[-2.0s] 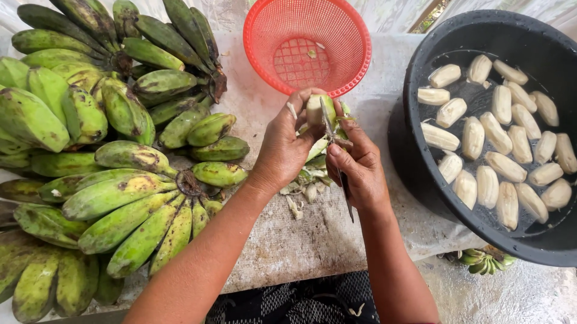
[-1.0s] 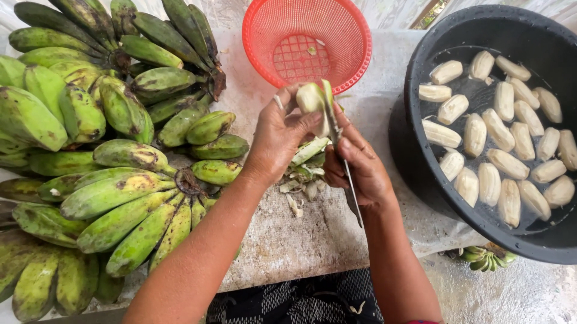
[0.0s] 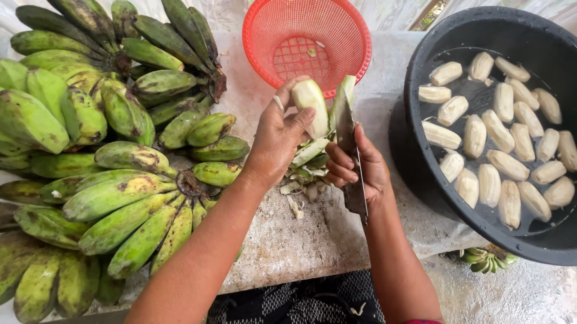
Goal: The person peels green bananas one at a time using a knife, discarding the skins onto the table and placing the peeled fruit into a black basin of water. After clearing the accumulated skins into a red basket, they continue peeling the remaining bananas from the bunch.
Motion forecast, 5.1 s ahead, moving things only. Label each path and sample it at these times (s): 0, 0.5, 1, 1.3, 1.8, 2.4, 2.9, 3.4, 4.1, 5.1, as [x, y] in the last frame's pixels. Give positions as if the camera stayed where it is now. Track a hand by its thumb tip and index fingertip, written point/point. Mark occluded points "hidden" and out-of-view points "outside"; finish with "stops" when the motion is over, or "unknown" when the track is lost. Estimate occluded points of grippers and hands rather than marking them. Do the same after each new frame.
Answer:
partly peeled banana: [311, 106] [301, 104] [314, 108] [311, 110] [314, 109] [322, 116] [324, 118] [315, 107] [318, 112] [308, 100]
knife: [352, 157] [331, 161] [340, 167] [349, 169] [341, 157] [338, 153] [357, 148] [346, 160] [338, 156] [335, 161]
left hand: [312, 107]/[308, 76] [295, 101]/[298, 82] [309, 108]/[306, 78] [299, 105]/[303, 83] [328, 126]/[324, 92] [329, 127]/[324, 93] [332, 134]/[332, 99] [325, 122]/[326, 96] [333, 129]/[325, 92] [308, 102]/[308, 81]
right hand: [364, 123]/[352, 154] [324, 156]/[328, 123] [354, 142]/[333, 146] [366, 143]/[341, 135] [337, 157]/[343, 107] [334, 146]/[336, 111] [367, 131]/[344, 116] [341, 158]/[336, 120] [352, 136]/[338, 131] [331, 157]/[330, 119]

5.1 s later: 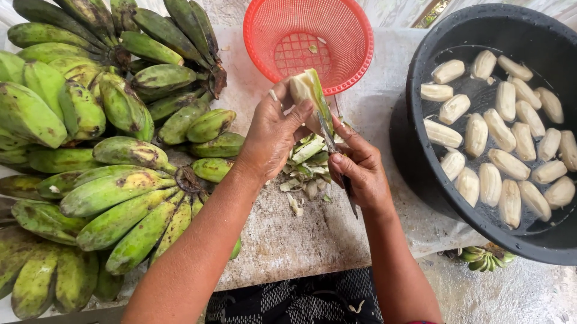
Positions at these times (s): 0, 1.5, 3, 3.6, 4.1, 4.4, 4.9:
partly peeled banana: [308, 99] [318, 134] [307, 121] [310, 127] [301, 120] stops
knife: [335, 160] [343, 143] [347, 131] [323, 150] [329, 143] [321, 151] [304, 160]
left hand: [308, 101]/[309, 80] [310, 109]/[330, 104] [295, 103]/[319, 101] [300, 104]/[318, 107] [293, 98]/[311, 94] stops
right hand: [332, 156]/[330, 118] [332, 150]/[345, 99] [345, 124]/[339, 130] [323, 151]/[321, 157] [326, 140]/[327, 152] [319, 154]/[321, 162] [301, 166]/[311, 168]

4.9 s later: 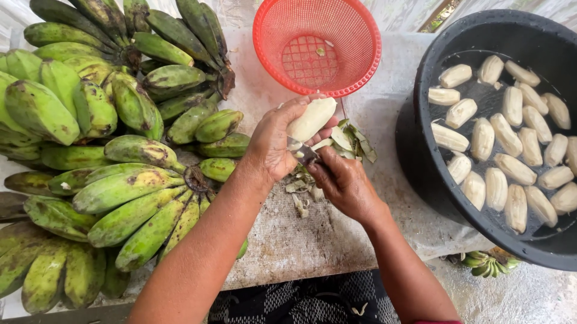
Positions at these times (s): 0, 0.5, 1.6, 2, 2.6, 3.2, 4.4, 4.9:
knife: [312, 160] [356, 139] [355, 139] [350, 143] [329, 150] [344, 138] [340, 144] [327, 152]
left hand: [300, 101]/[321, 97] [308, 94]/[330, 93] [307, 95]/[323, 94] [314, 102]/[321, 88] [314, 103]/[320, 91] [311, 102]/[317, 90] stops
right hand: [309, 166]/[319, 169] [355, 132]/[351, 143] [351, 132]/[350, 146] [346, 140]/[344, 152] [325, 157]/[326, 160] [340, 141]/[337, 147] [336, 147]/[339, 157] [324, 159]/[331, 162]

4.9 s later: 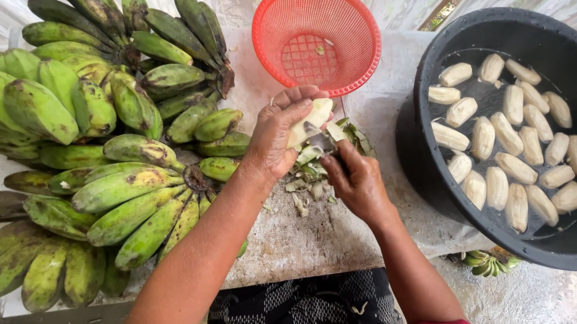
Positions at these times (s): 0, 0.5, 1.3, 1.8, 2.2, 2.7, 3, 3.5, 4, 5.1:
knife: [326, 151] [330, 142] [319, 156] [355, 146] [352, 144] [334, 155] [345, 140] [335, 152] [349, 137] [361, 135]
left hand: [309, 105]/[314, 92] [304, 103]/[317, 97] [296, 103]/[302, 85] [302, 93]/[319, 88] [306, 107]/[312, 81] [307, 106]/[310, 83] [307, 107]/[310, 85] [310, 108]/[312, 83] [309, 109]/[310, 85] [310, 114]/[311, 82]
right hand: [323, 159]/[330, 162] [329, 149]/[335, 158] [316, 164]/[331, 163] [354, 145]/[347, 152] [348, 137]/[345, 149] [334, 160]/[333, 168] [342, 142]/[343, 155] [332, 158]/[328, 160] [345, 139]/[348, 152] [355, 132]/[358, 146]

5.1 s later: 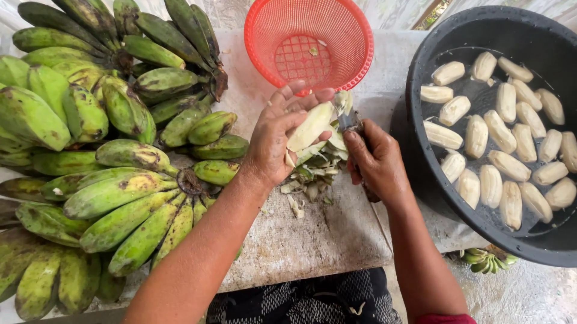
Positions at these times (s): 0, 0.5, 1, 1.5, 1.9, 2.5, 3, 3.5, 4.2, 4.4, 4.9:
partly peeled banana: [310, 126] [307, 131] [308, 127] [308, 127] [307, 125] [307, 125] [305, 124] [312, 121] [313, 118] [311, 108] [309, 122]
knife: [352, 135] [347, 143] [334, 152] [339, 144] [310, 165] [309, 164] [318, 156] [333, 143] [317, 154] [328, 157] [350, 132]
left hand: [301, 116]/[302, 83] [303, 119]/[296, 84] [299, 114]/[295, 83] [297, 112]/[295, 86] [296, 111]/[293, 86] [302, 105]/[303, 90] [296, 107]/[297, 88] [298, 109]/[319, 95] [301, 123]/[304, 84] [304, 117]/[304, 84] [301, 109]/[317, 94]
right hand: [347, 132]/[350, 147] [340, 142]/[339, 153] [328, 157]/[328, 165] [336, 146]/[334, 155] [301, 174]/[315, 170] [300, 172]/[311, 169] [314, 165]/[318, 162] [329, 145]/[332, 155] [321, 164]/[331, 160] [328, 168]/[331, 168] [346, 127]/[339, 134]

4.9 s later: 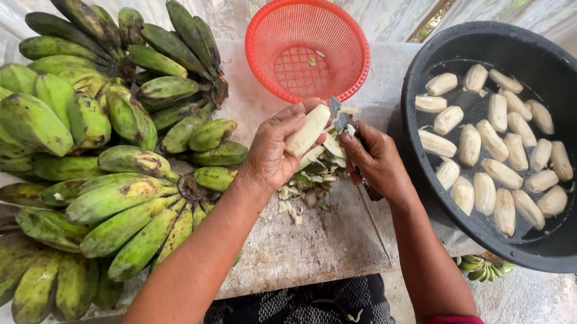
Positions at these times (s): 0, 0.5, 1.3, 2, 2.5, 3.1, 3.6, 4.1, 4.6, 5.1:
knife: [348, 140] [347, 139] [308, 167] [312, 172] [331, 144] [341, 146] [313, 174] [347, 135] [342, 140] [339, 149]
left hand: [301, 117]/[316, 102] [304, 117]/[317, 108] [303, 118]/[318, 107] [297, 111]/[313, 105] [303, 117]/[309, 100] [303, 124]/[307, 102] [306, 119]/[310, 111] [299, 108]/[315, 103] [304, 112]/[315, 105] [296, 105]/[309, 100]
right hand: [344, 135]/[337, 141] [342, 135]/[340, 144] [302, 177]/[311, 175] [314, 178]/[314, 179] [327, 150]/[323, 142] [332, 146]/[336, 158] [314, 183]/[313, 186] [342, 133]/[344, 146] [336, 140]/[334, 148] [339, 154]/[334, 150]

